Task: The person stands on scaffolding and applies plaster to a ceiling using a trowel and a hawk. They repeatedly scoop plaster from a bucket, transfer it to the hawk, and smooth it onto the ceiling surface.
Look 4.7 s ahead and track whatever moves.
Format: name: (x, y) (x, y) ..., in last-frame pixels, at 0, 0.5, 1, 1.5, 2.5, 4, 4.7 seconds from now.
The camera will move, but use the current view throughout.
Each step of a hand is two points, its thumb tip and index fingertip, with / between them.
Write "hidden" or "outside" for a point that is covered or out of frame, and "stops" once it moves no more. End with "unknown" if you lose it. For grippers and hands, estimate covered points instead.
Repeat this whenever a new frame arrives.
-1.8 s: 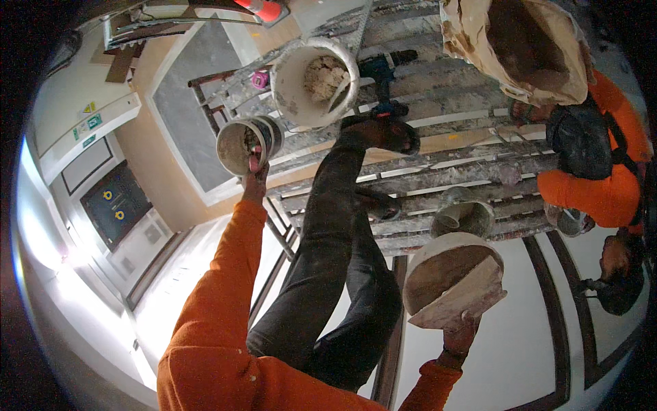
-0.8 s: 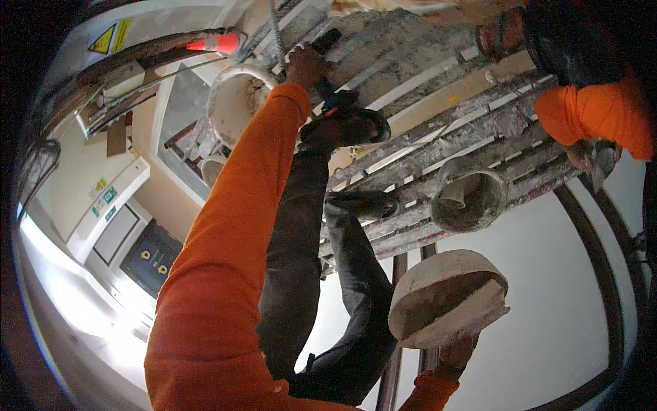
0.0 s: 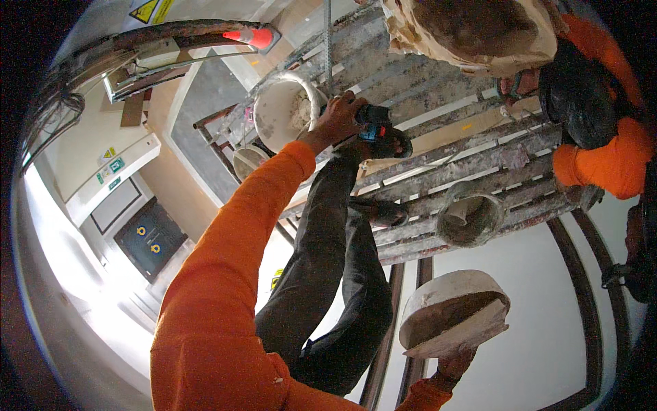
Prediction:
blue and black cordless drill: (368, 119) (364, 95) (367, 95) (219, 187) (253, 159) hidden hidden
round plaster bowl: (453, 308) (450, 306) (455, 319) (460, 309) (448, 310) (458, 326) (453, 399)
flat reddish plaster scraper: (462, 332) (458, 328) (461, 340) (471, 329) (460, 330) (447, 362) (417, 381)
left hand: (360, 124)/(363, 102) (361, 104)/(359, 86) (355, 103)/(342, 85) (216, 191)/(199, 197) (266, 167)/(249, 152) (489, 291)/(498, 243) outside/(507, 378)
right hand: (472, 339)/(477, 329) (454, 333)/(466, 322) (456, 346)/(470, 334) (472, 352)/(480, 330) (459, 354)/(472, 333) (470, 364)/(483, 346) (403, 396)/(420, 380)

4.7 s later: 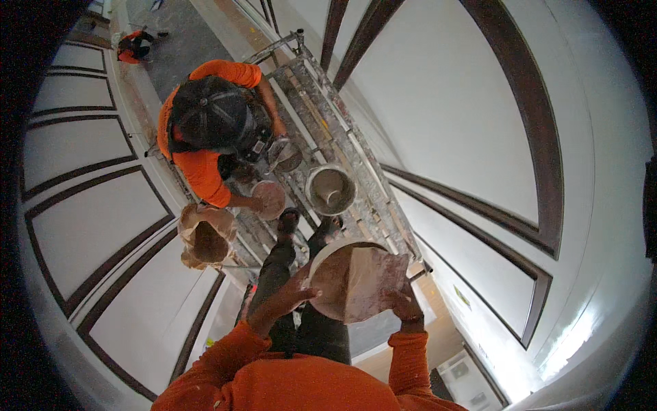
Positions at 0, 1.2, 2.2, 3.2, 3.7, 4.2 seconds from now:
round plaster bowl: (347, 279) (355, 299) (395, 257) (423, 210) (442, 177) hidden
flat reddish plaster scraper: (374, 282) (376, 307) (418, 284) (430, 277) (473, 260) (518, 288)
left hand: (323, 289)/(322, 251) (326, 290)/(333, 270) (382, 253)/(373, 221) (384, 215)/(381, 186) (402, 195)/(400, 172) (442, 222)/(443, 203)
right hand: (388, 292)/(391, 272) (391, 320)/(399, 300) (418, 303)/(416, 289) (440, 279)/(448, 256) (475, 298)/(489, 260) (499, 330)/(513, 300)

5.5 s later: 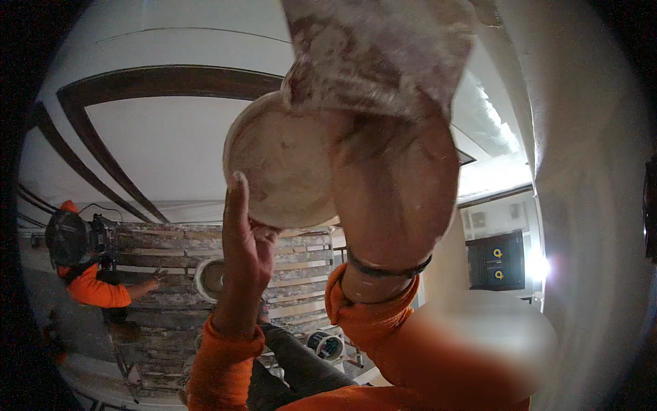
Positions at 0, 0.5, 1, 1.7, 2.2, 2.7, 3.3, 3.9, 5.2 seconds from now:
round plaster bowl: (284, 161) (236, 233) (213, 272) (195, 294) (187, 302) (185, 307) (182, 312) (178, 311) hidden
flat reddish plaster scraper: (375, 53) (356, 80) hidden hidden hidden hidden hidden hidden (120, 50)
left hand: (235, 192)/(247, 165) (192, 265)/(203, 247) (181, 301)/(188, 286) (182, 332)/(172, 316) (169, 338)/(169, 326) unknown
right hand: (442, 110)/(411, 57) (427, 147)/(403, 80) unknown

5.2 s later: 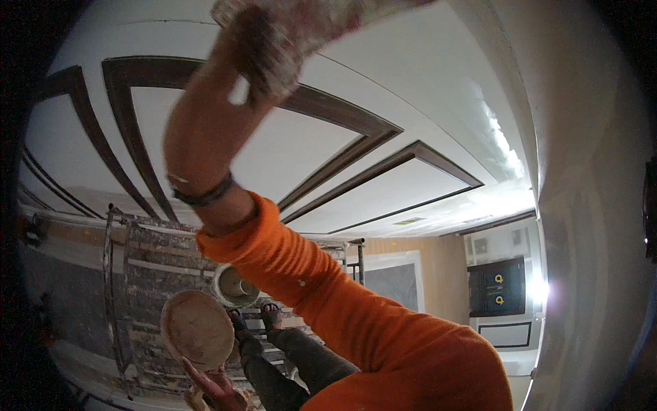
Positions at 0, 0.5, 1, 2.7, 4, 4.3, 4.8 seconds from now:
round plaster bowl: hidden hidden (205, 316) (223, 344) (279, 354) (187, 329) (142, 244)
flat reddish plaster scraper: (303, 26) (412, 38) (391, 66) (284, 211) (362, 248) (347, 246) (213, 220)
right hand: (246, 58)/(308, 30) (323, 33)/(362, 23) (362, 85)/(390, 66) (298, 234)/(302, 212) (377, 258)/(370, 245) (364, 253)/(360, 238) (226, 263)/(224, 244)

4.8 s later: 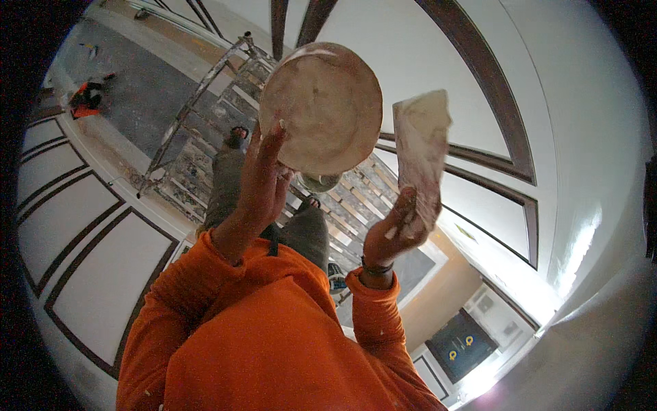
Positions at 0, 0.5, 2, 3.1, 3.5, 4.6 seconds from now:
round plaster bowl: (320, 109) (348, 111) (386, 154) (431, 163) (422, 160) (514, 219)
flat reddish plaster scraper: (421, 156) (400, 158) (444, 199) (433, 205) (419, 200) (540, 304)
left hand: (273, 128)/(279, 115) (319, 154)/(305, 114) (363, 143)/(359, 120) (417, 146)/(409, 124) (421, 160)/(411, 127) (511, 197)/(499, 189)
right hand: (405, 197)/(412, 179) (398, 196)/(390, 173) (428, 211)/(425, 189) (444, 234)/(440, 209) (429, 218)/(431, 196) (528, 322)/(537, 317)

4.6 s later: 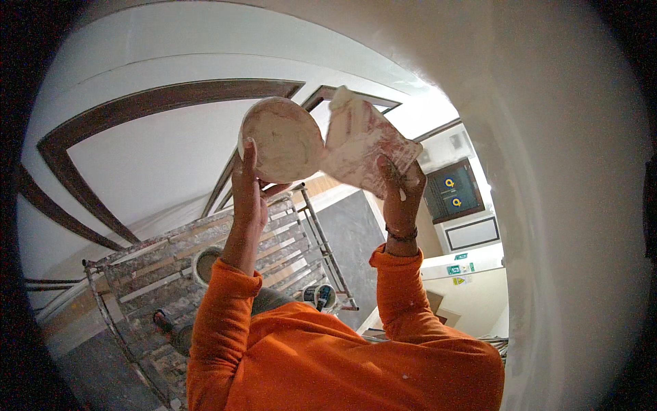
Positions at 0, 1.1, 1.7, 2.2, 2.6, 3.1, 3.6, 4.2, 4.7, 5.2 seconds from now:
round plaster bowl: (281, 141) (286, 128) (270, 132) (256, 158) (314, 127) (297, 125) (266, 135) (255, 158) (253, 168) (248, 179)
flat reddish plaster scraper: (368, 142) (417, 106) (377, 89) (355, 89) (428, 86) (378, 66) (357, 61) (414, 75) (430, 89) (405, 101)
left hand: (249, 145)/(257, 142) (247, 129)/(261, 128) (227, 138)/(244, 131) (216, 168)/(229, 160) (282, 126)/(290, 126) (265, 123)/(273, 123) (228, 143)/(243, 138) (217, 167)/(231, 159) (214, 181)/(228, 172) (211, 193)/(225, 185)
right hand: (378, 161)/(383, 147) (408, 113)/(423, 103) (364, 108)/(380, 96) (351, 109)/(367, 85) (434, 88)/(447, 85) (371, 73)/(388, 63) (339, 88)/(345, 70) (414, 75)/(431, 71) (411, 103)/(426, 93) (394, 112)/(407, 100)

